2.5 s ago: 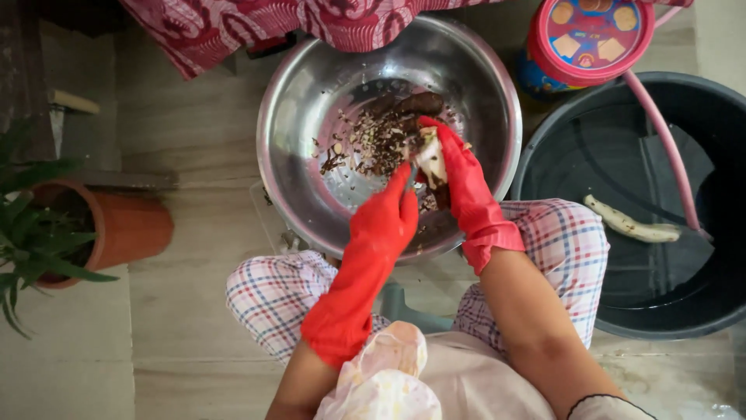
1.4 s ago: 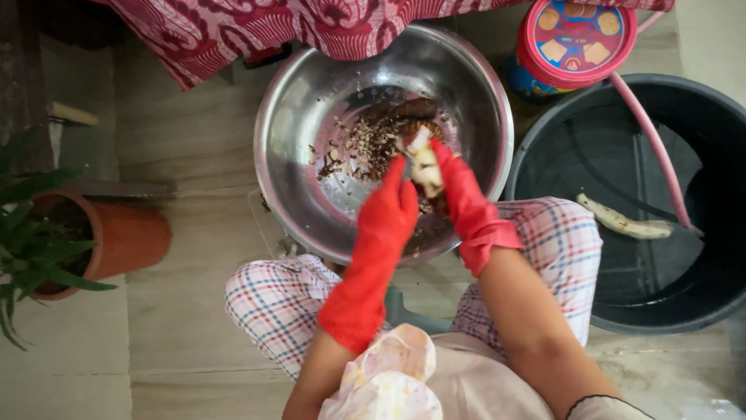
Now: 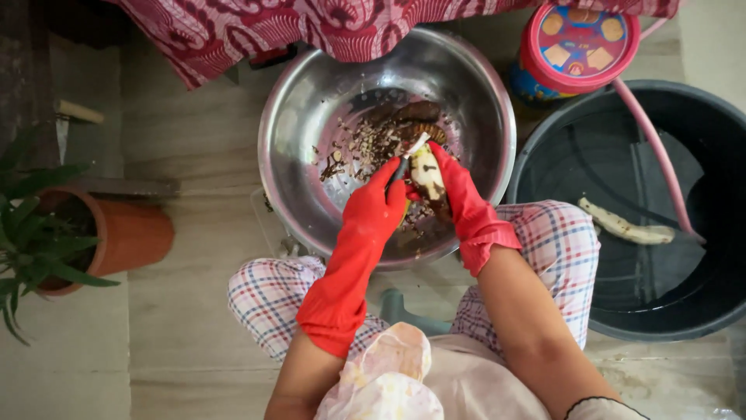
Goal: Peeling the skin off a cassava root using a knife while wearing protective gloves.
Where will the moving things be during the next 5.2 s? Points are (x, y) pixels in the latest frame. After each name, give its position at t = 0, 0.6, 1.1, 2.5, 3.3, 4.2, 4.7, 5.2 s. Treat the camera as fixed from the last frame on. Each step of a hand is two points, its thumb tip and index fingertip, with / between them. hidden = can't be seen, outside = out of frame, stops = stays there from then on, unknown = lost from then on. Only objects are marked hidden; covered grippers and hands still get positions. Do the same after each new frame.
thick partly peeled cassava root: (428, 175) (421, 176) (422, 178) (421, 180) (436, 173) (418, 139) (429, 132) (424, 155)
black-handled white peeler: (404, 162) (399, 156) (401, 162) (397, 167) (401, 188) (353, 108) (383, 140) (387, 133)
left hand: (398, 185)/(397, 161) (394, 179)/(392, 155) (401, 186)/(397, 161) (391, 188)/(390, 164) (386, 207)/(387, 183) (360, 130)/(367, 132) (387, 171)/(367, 138) (397, 165)/(381, 135)
right hand: (415, 162)/(431, 137) (421, 140)/(407, 158) (426, 139)/(413, 150) (425, 128)/(404, 148) (444, 122)/(414, 126) (448, 91)/(423, 105) (436, 132)/(425, 119) (448, 137)/(425, 125)

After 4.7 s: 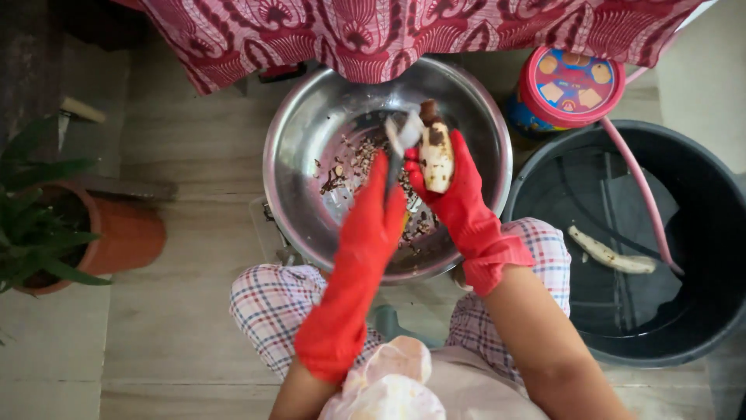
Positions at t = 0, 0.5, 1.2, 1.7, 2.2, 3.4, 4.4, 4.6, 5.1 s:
thick partly peeled cassava root: (436, 152) (432, 172) (435, 162) (430, 178) (430, 176) (426, 178) (428, 180) (426, 188) (443, 179)
black-handled white peeler: (395, 155) (397, 149) (419, 185) (402, 165) (395, 165) (393, 159) (397, 143) (390, 125) (427, 185)
left hand: (398, 184)/(380, 152) (405, 180)/(391, 151) (417, 207)/(409, 181) (407, 190)/(397, 168) (401, 194)/(390, 167) (404, 190)/(393, 166) (406, 164)/(398, 150) (400, 145)/(386, 134) (429, 210)/(417, 182)
right hand: (443, 152)/(434, 139) (456, 157)/(434, 144) (440, 146)/(442, 133) (457, 161)/(431, 159) (437, 152)/(419, 161) (432, 159)/(419, 178) (434, 168)/(421, 184) (423, 172)/(410, 188) (446, 149)/(436, 159)

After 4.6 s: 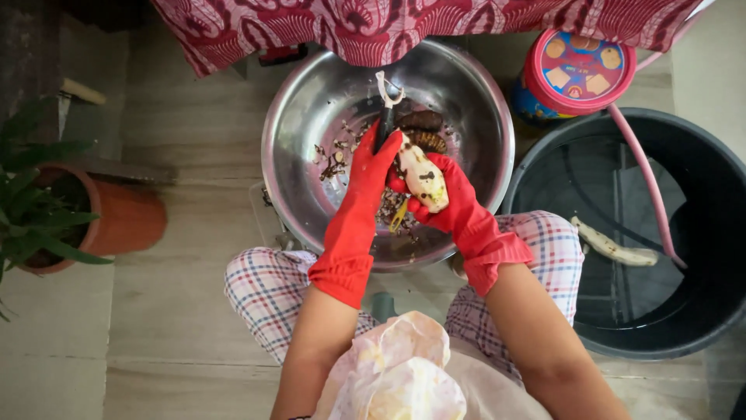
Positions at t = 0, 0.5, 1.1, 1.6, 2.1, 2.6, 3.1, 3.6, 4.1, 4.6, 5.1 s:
thick partly peeled cassava root: (422, 175) (440, 166) (426, 176) (426, 182) (424, 179) (425, 175) (432, 170) (424, 184) (432, 170) (424, 177) (426, 175)
black-handled white peeler: (387, 111) (423, 172) (390, 158) (402, 152) (399, 153) (394, 154) (395, 165) (387, 166) (398, 171) (395, 152) (395, 149)
left hand: (397, 131)/(383, 120) (423, 197)/(413, 169) (390, 185)/(379, 159) (402, 176)/(396, 150) (396, 178)/(390, 153) (395, 180)/(390, 157) (395, 192)/(388, 167) (386, 187)/(379, 163) (397, 200)/(390, 170) (395, 180)/(390, 159) (393, 180)/(388, 156)
right hand: (419, 158)/(405, 175) (443, 135)/(433, 146) (445, 138)/(424, 161) (427, 147)/(415, 159) (445, 145)/(426, 149) (439, 150)/(416, 147) (441, 141)/(417, 157) (413, 151)/(406, 151) (435, 133)/(430, 145) (446, 150)/(425, 162) (442, 144)/(415, 158)

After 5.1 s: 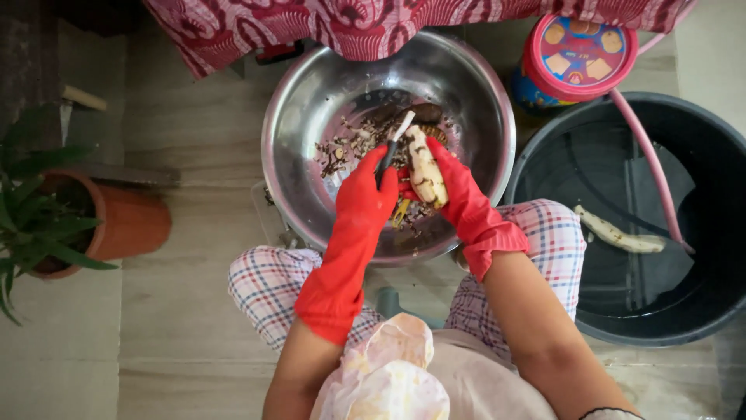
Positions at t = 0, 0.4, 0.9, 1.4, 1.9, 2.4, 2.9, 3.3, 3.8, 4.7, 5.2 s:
black-handled white peeler: (393, 144) (394, 155) (415, 191) (406, 188) (406, 187) (389, 166) (388, 153) (393, 156) (402, 178) (401, 186) (399, 185)
left hand: (392, 174)/(386, 151) (396, 181)/(391, 159) (407, 212)/(407, 190) (403, 210)/(399, 189) (401, 205)/(397, 185) (391, 192)/(385, 169) (393, 183)/(388, 161) (388, 177)/(383, 158) (398, 202)/(395, 179) (398, 212)/(395, 188) (397, 217)/(392, 189)
right hand: (440, 136)/(414, 151) (429, 143)/(415, 152) (435, 129)/(424, 137) (434, 133)/(418, 143) (441, 139)/(418, 152) (439, 141)/(414, 156) (419, 138)/(405, 150) (422, 144)/(407, 153) (437, 144)/(420, 154) (434, 145)/(413, 164) (443, 129)/(423, 133)

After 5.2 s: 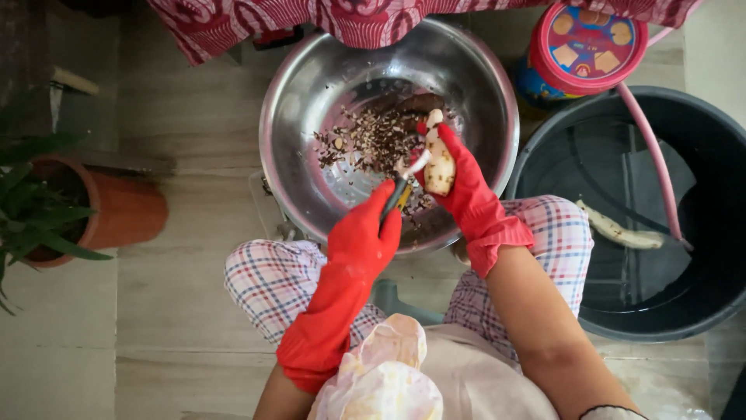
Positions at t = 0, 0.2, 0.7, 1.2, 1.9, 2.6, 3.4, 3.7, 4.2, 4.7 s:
thick partly peeled cassava root: (438, 155) (442, 150) (440, 156) (443, 155) (435, 160) (441, 154) (426, 161) (431, 158) (429, 167) (458, 98)
black-handled white peeler: (401, 182) (415, 198) (418, 198) (421, 196) (400, 156) (418, 185) (403, 159) (408, 169) (400, 168) (375, 189)
left hand: (398, 214)/(394, 185) (408, 235)/(408, 202) (412, 219)/(408, 194) (416, 224)/(414, 194) (403, 186)/(398, 163) (412, 215)/(410, 190) (405, 183)/(399, 163) (406, 193)/(400, 169) (398, 188)/(393, 168) (378, 207)/(370, 189)
right hand: (447, 124)/(426, 128) (457, 125)/(425, 133) (450, 127)/(428, 139) (452, 126)/(432, 138) (454, 135)/(432, 140) (457, 128)/(431, 135) (436, 139)/(426, 129) (438, 135)/(429, 143) (431, 132)/(414, 153) (470, 70)/(447, 64)

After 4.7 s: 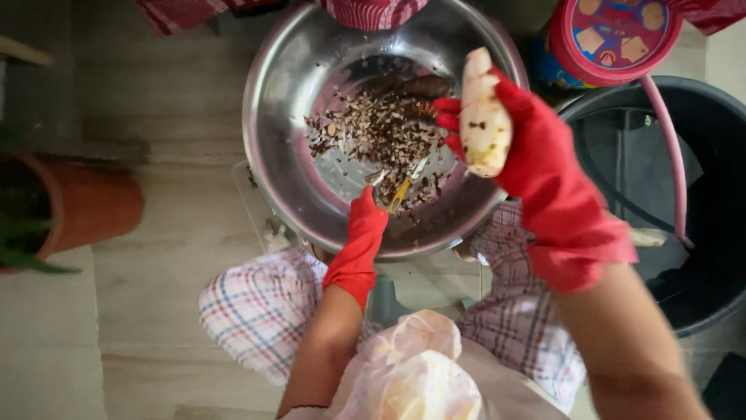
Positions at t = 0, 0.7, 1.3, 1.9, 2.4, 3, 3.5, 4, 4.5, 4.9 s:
thick partly peeled cassava root: (484, 114) (492, 88) (484, 96) (456, 102) (453, 72) (462, 74) (460, 80) (455, 78) (452, 84) (446, 92)
yellow-handled knife: (406, 184) (403, 188) (401, 196) (421, 155) (448, 142) (427, 107) (449, 135) (433, 109) (430, 111) (425, 98)
left hand: (379, 207)/(369, 187) (402, 200)/(395, 202) (398, 203)/(403, 205) (432, 166)/(431, 125) (431, 158)/(431, 146) (432, 122)/(434, 119) (431, 137)/(427, 120) (431, 131)/(430, 102) (415, 132)/(419, 105) (422, 125)/(415, 104)
right hand: (503, 86)/(472, 72) (504, 53)/(477, 63) (496, 65)/(464, 62) (473, 70)/(435, 70) (473, 47)/(434, 49) (486, 43)/(454, 28) (481, 51)/(451, 22) (481, 53)/(449, 26) (478, 54)/(449, 24) (476, 60)/(434, 46)

